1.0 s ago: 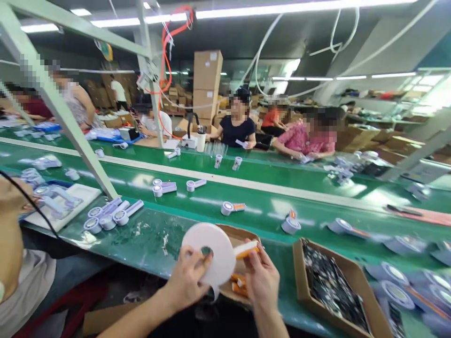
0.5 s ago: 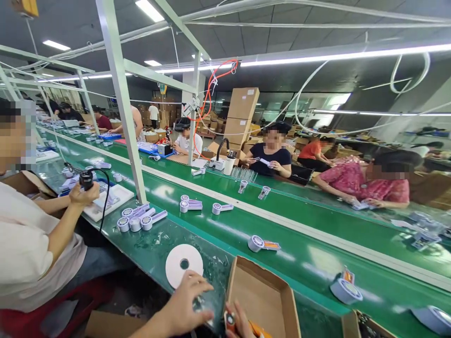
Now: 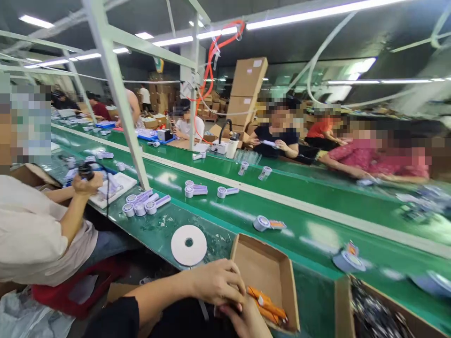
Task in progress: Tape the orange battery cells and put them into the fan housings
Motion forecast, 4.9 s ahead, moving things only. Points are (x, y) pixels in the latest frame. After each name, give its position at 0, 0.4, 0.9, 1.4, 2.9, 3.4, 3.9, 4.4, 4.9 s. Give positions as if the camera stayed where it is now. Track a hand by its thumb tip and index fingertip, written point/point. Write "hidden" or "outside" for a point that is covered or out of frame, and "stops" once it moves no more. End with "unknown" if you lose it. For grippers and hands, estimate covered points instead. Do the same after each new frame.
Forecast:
white tape roll: (189, 244) (189, 244) (189, 244) (189, 244) (189, 244) (189, 244) (189, 245) (200, 223) (219, 247)
orange battery cell: (267, 280) (264, 286) (292, 273) (261, 209) (263, 220) (282, 221) stops
orange battery cell: hidden hidden hidden hidden hidden hidden hidden (265, 294) (290, 281)
lavender fan housing: (227, 192) (227, 192) (240, 193) (239, 213) (260, 216) (273, 218) stops
left hand: (238, 306)/(237, 308) (276, 290)/(272, 294) (244, 204)/(243, 199) (241, 214)/(239, 212) (253, 209)/(252, 211) (229, 220)/(229, 212) (176, 267)/(185, 253) (195, 244)/(198, 226) (207, 267)/(216, 250)
right hand: (220, 301)/(218, 301) (259, 291)/(255, 275) (299, 295)/(299, 293) (265, 223)/(264, 218) (254, 220)/(256, 219) (288, 247)/(282, 248) (251, 289)/(246, 279) (218, 319)/(218, 314) (288, 279)/(290, 276)

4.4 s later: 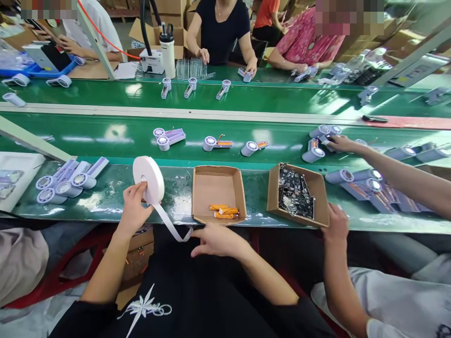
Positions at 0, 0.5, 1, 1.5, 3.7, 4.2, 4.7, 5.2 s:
white tape roll: (149, 180) (177, 193) (188, 201) (187, 197) (155, 192) stops
orange battery cell: (224, 208) (240, 194) (225, 194) (219, 200) hidden (232, 206) (244, 163) (224, 147)
lavender fan housing: (171, 140) (171, 140) (171, 140) (171, 140) (171, 140) (205, 137) (212, 142) (219, 148)
left hand: (154, 200)/(150, 183) (174, 212)/(176, 196) (180, 217)/(191, 204) (173, 209)/(190, 202) unknown
right hand: (191, 245)/(191, 242) (239, 193)/(241, 188) (230, 197)/(223, 187) (214, 207)/(220, 211) unknown

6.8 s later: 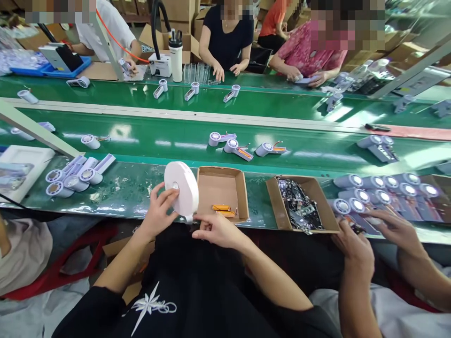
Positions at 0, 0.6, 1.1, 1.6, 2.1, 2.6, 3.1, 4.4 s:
white tape roll: (181, 189) (171, 193) (177, 194) (177, 196) (181, 200) (179, 203) (183, 194) (167, 184)
orange battery cell: (221, 207) (216, 208) (223, 196) (216, 198) (214, 199) (207, 201) (223, 191) (257, 227)
lavender fan housing: (221, 138) (221, 138) (221, 138) (221, 138) (221, 138) (221, 138) (221, 138) (247, 134)
left hand: (175, 204)/(178, 191) (176, 213)/(170, 195) (178, 214)/(176, 196) (177, 214)/(177, 197) (172, 216)/(181, 201) (168, 214)/(184, 203) (178, 207)/(189, 197) (246, 144)/(244, 139)
right hand: (188, 235)/(188, 230) (216, 204)/(217, 207) (224, 189)/(223, 185) (227, 196)/(216, 194) (216, 199)/(210, 198) (202, 206)/(202, 198) (212, 194)/(212, 187) (251, 232)/(253, 220)

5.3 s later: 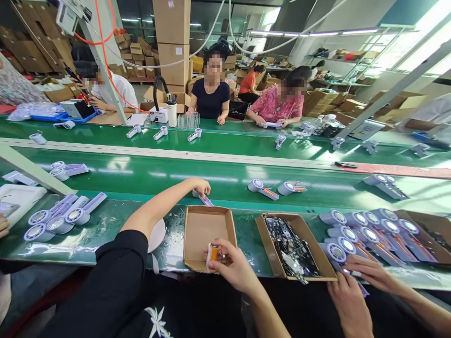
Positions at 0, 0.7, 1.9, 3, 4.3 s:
white tape roll: (153, 235) (153, 235) (153, 235) (156, 238) (174, 251)
orange battery cell: (213, 255) (222, 194) hidden (230, 202) (230, 202)
orange battery cell: (214, 258) (214, 258) (214, 258) (214, 258) (205, 235)
lavender fan housing: (202, 196) (210, 199) (218, 196) (224, 203) (224, 203)
left hand: (206, 200)/(206, 195) (214, 194)/(213, 197) (221, 191)/(219, 186) (149, 252)/(151, 235) (165, 271)/(177, 253)
right hand: (207, 264)/(209, 246) (218, 196)/(220, 190) (217, 200)/(218, 197) (158, 291)/(161, 301) (208, 246)/(200, 237)

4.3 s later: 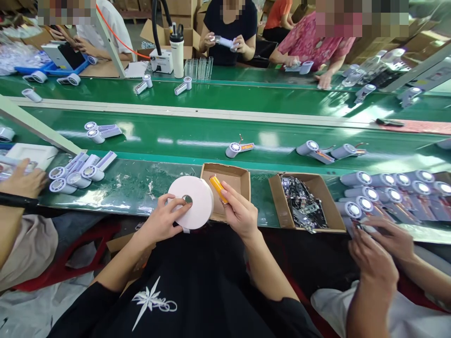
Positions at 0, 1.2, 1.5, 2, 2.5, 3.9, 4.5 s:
white tape roll: (190, 202) (161, 200) stops
orange battery cell: (219, 190) (225, 208) (193, 214) (197, 224) (219, 220) (230, 169) (203, 149)
lavender fan housing: (99, 167) (99, 167) (99, 167) (99, 167) (91, 170) hidden (198, 149)
left hand: (180, 220)/(191, 205) (167, 215)/(167, 199) (198, 215)/(200, 212) (194, 220)/(199, 216) (106, 171)/(104, 167) unknown
right hand: (223, 199)/(215, 190) (224, 211)/(227, 197) (202, 220)/(194, 209) (195, 228)/(191, 218) (219, 223)/(226, 215) (227, 169)/(229, 161) (205, 153)/(200, 148)

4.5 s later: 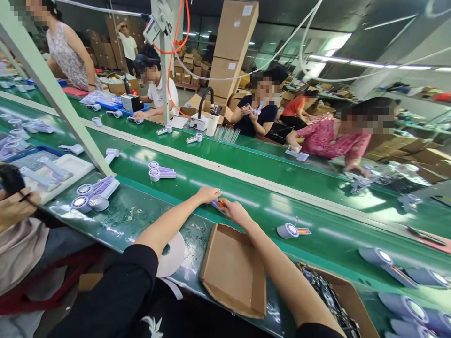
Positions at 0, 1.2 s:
orange battery cell: (221, 204) (231, 215)
lavender fan housing: (216, 202) (224, 209)
left hand: (221, 198)/(217, 196) (162, 190)/(164, 179)
right hand: (222, 209)/(218, 202) (255, 273)/(250, 261)

